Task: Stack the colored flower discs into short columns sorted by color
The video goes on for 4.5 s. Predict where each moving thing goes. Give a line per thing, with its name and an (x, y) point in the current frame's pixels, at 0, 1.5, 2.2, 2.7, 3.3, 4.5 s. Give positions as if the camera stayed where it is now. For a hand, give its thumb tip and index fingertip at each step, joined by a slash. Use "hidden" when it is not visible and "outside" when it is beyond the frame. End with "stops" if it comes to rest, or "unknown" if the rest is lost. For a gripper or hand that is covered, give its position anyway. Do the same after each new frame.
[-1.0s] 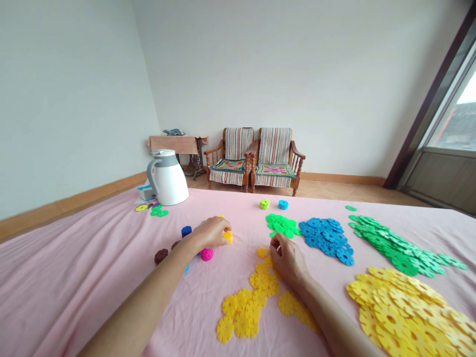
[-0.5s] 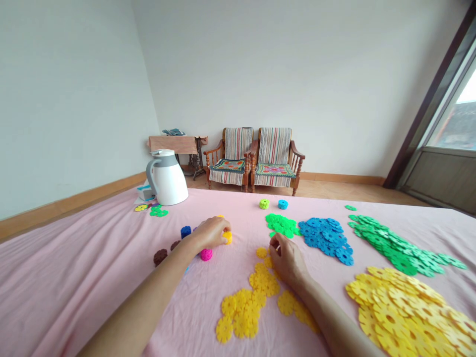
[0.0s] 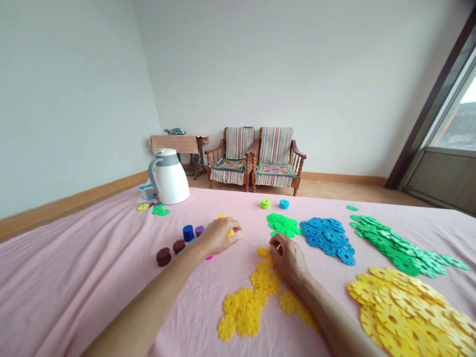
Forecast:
yellow flower disc: (263, 251) (263, 251) (263, 251) (261, 254) (227, 230) (229, 234)
left hand: (237, 239)/(240, 234) (227, 237)/(228, 232) (253, 254)/(257, 248) (261, 261)/(263, 255) (226, 236)/(229, 230) (252, 281)/(265, 274)

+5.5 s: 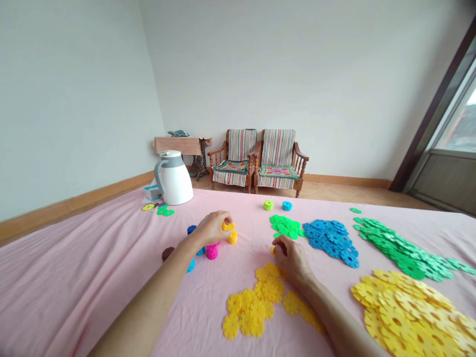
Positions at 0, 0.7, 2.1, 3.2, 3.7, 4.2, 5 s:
yellow flower disc: hidden hidden hidden (244, 243) (231, 233) stops
left hand: (229, 232)/(232, 226) (230, 238)/(234, 233) (253, 255)/(258, 256) (241, 250)/(248, 244) (232, 238)/(234, 233) (232, 239)/(238, 232) (233, 239)/(242, 230)

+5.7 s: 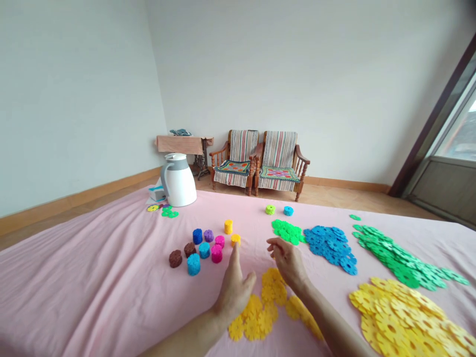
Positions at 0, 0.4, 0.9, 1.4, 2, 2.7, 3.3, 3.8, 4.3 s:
pile of small yellow flower discs: (260, 309) (260, 309) (260, 309) (260, 309) (265, 310) (266, 276) (264, 284) stops
yellow flower disc: hidden hidden hidden hidden hidden hidden (252, 259) (252, 260) (242, 235)
left hand: (249, 275)/(237, 242) (245, 268)/(231, 238) (244, 271)/(230, 238) (246, 273)/(241, 239) (240, 335)/(254, 310) (252, 275)/(261, 255) (241, 287)/(244, 300) (229, 288)/(231, 300) (211, 290)/(212, 299)
right hand: (275, 248)/(266, 244) (250, 246)/(244, 231) (245, 245)/(237, 237) (267, 249)/(259, 244) (326, 338)/(307, 307) (277, 269)/(268, 259) (254, 265)/(248, 258) (254, 262)/(252, 258) (244, 241)/(244, 235)

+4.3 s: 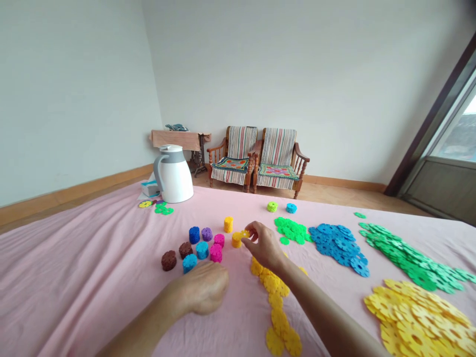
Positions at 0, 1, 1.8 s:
right hand: (246, 240)/(246, 234) (251, 250)/(249, 248) (246, 241)/(245, 237)

